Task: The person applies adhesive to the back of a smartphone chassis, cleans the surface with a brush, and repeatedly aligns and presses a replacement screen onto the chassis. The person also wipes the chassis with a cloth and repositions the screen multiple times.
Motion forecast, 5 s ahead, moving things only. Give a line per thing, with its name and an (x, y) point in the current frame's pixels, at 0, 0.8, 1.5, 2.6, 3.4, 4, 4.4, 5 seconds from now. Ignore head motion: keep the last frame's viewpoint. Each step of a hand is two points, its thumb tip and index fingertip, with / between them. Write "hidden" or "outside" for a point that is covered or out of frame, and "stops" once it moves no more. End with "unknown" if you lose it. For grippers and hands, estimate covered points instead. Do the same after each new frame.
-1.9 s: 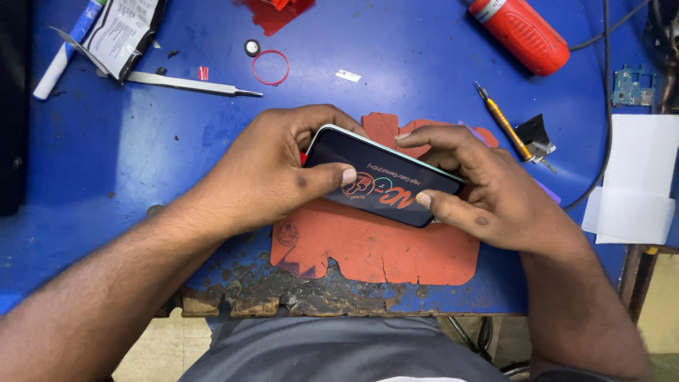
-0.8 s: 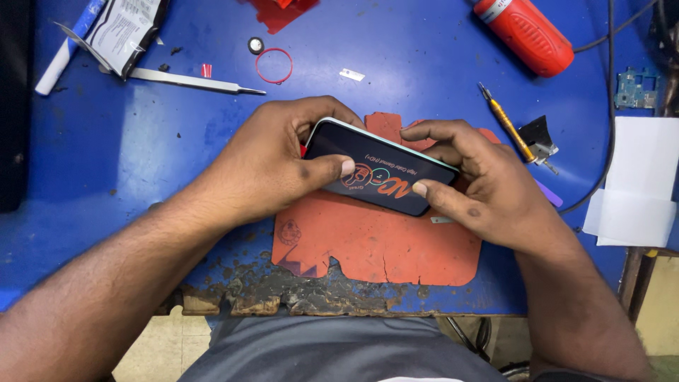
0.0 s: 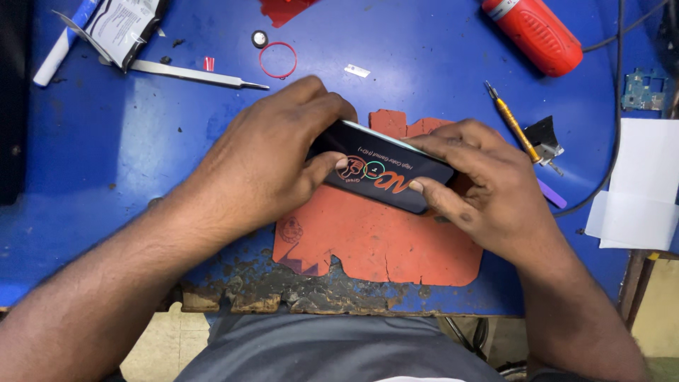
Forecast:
smartphone chassis: (382, 164) (375, 169) (372, 164) (365, 165) stops
replacement phone screen: (380, 170) (375, 168) (371, 163) (365, 163) (399, 162) (525, 202) (504, 203) (483, 195)
left hand: (342, 165)/(349, 119) (334, 171)/(335, 113) (295, 144)/(292, 130) (307, 149)/(288, 146) (299, 98)/(277, 94) (326, 113)/(320, 79) (303, 112)/(311, 81) (257, 110)/(271, 89)
right hand: (420, 183)/(413, 144) (405, 186)/(417, 127) (409, 182)/(417, 124) (382, 224)/(395, 129) (398, 222)/(439, 107) (499, 234)/(554, 157) (527, 241)/(569, 182) (572, 237)/(597, 200)

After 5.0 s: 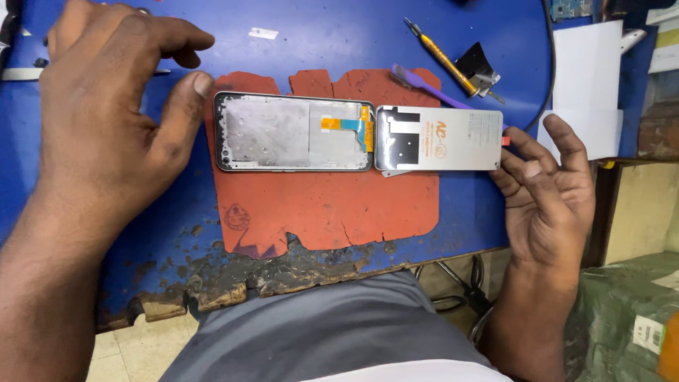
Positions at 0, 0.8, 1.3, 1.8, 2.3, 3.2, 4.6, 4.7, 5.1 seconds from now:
replacement phone screen: (439, 139) (426, 140) stops
left hand: (175, 99)/(181, 72) (159, 88)/(168, 70) (149, 91)/(158, 73) (141, 85)/(151, 69) (142, 80)/(156, 63) (148, 83)/(164, 70) (156, 78)/(167, 64) (157, 78)/(170, 65) (170, 70)/(180, 54)
right hand: (530, 161)/(549, 120) (368, 209)/(393, 136) (424, 195)/(461, 121) (427, 172)/(458, 110) (425, 184)/(439, 157) (447, 191)/(463, 174) (476, 153)/(502, 117) (502, 140)/(514, 124) (460, 79)/(465, 64)

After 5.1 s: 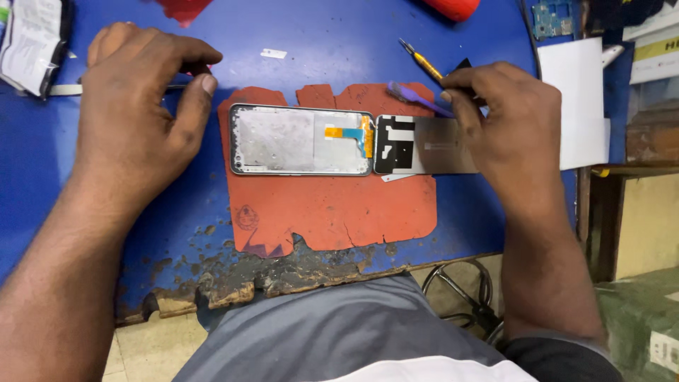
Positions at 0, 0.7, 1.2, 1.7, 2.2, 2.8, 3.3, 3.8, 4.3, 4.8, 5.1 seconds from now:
small razor blade: (274, 53) (274, 53) hidden hidden hidden (335, 39) (307, 107) (271, 117) (267, 116) (262, 119) (266, 114)
left hand: (190, 88)/(199, 73) (222, 80)/(226, 70) (224, 76)/(224, 53) (252, 95)/(248, 68) (254, 98)/(244, 82) (226, 58)/(207, 69) (218, 82)/(218, 75) (243, 114)/(239, 101) (258, 138)/(245, 114) (268, 177)/(241, 98) (265, 166)/(242, 98)
right hand: (454, 92)/(457, 79) (412, 121)/(413, 110) (293, 60)/(298, 49) (292, 39)/(280, 19) (275, 88)/(266, 72) (352, 49)/(339, 29) (328, 106)/(322, 95) (298, 118)/(298, 111) (289, 118)/(293, 114) (286, 126)/(287, 119) (291, 120)/(291, 114)

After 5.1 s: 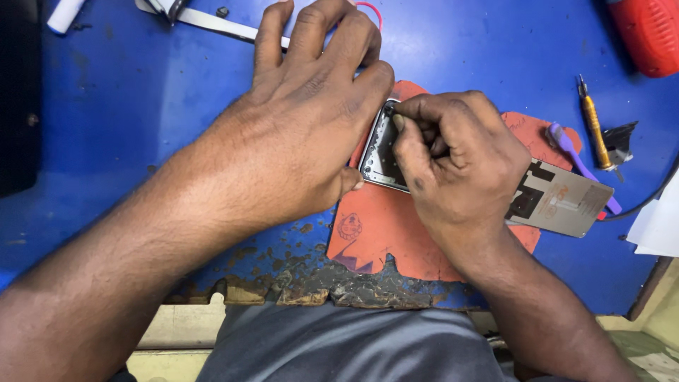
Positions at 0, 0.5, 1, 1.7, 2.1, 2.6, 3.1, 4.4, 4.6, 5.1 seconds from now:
small razor blade: (393, 111) (391, 114) (386, 128) (383, 140) (380, 148) (375, 163) (372, 170) (378, 159) (372, 171) (375, 171)
left hand: (360, 163)/(373, 84) (357, 157)/(371, 87) (358, 156)/(370, 84) (359, 167)/(383, 86) (360, 159)/(383, 86) (368, 167)/(391, 88) (363, 154)/(388, 89) (364, 146)/(385, 95) stops
right hand: (407, 121)/(411, 116) (405, 123)/(410, 118) (401, 134)/(407, 129) (398, 144)/(401, 135) (394, 148)/(399, 139) (391, 165)/(396, 154) (386, 170)/(392, 161) (391, 164)/(394, 155) (387, 171)/(393, 161) (387, 172)/(391, 163)

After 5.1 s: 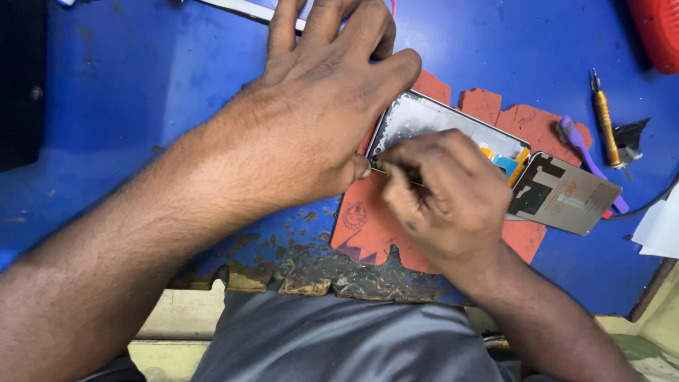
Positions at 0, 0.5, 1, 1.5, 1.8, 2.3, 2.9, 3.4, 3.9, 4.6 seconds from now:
small razor blade: (381, 162) (383, 151) (377, 165) (378, 166) (380, 167) (381, 168) (425, 176) (460, 183) (464, 216) (471, 259)
left hand: (368, 135)/(393, 81) (376, 114)/(389, 92) (382, 119)/(393, 93) (387, 134)/(394, 94) (388, 130)/(393, 96) (384, 123)/(395, 97) (389, 126)/(397, 95) (384, 127)/(392, 99) (336, 98)/(365, 68) (394, 200)/(383, 170)
right hand: (393, 164)/(398, 155) (395, 156)/(400, 145) (393, 167)/(394, 156) (393, 168)/(394, 155) (395, 169)/(397, 154) (397, 169)/(391, 147) (421, 186)/(399, 157) (478, 193)/(478, 181) (440, 280)/(439, 262) (464, 257)/(477, 254)

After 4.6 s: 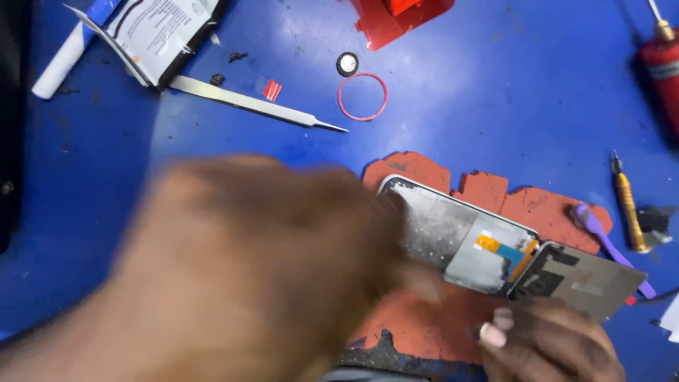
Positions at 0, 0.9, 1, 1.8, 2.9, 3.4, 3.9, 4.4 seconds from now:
smartphone chassis: (451, 236) (451, 236) (451, 236) (451, 236) (451, 236) (451, 236) (443, 235) (414, 222)
small razor blade: (474, 331) (559, 262) (550, 258) (414, 195) (409, 178) (423, 177) (491, 185) (424, 195)
right hand: (468, 326)/(481, 329) (565, 268)/(581, 272) (557, 264)/(579, 267) (442, 207)/(443, 198) (422, 182)/(432, 190) (435, 186)/(443, 191) (504, 190)/(511, 192) (435, 204)/(446, 198)

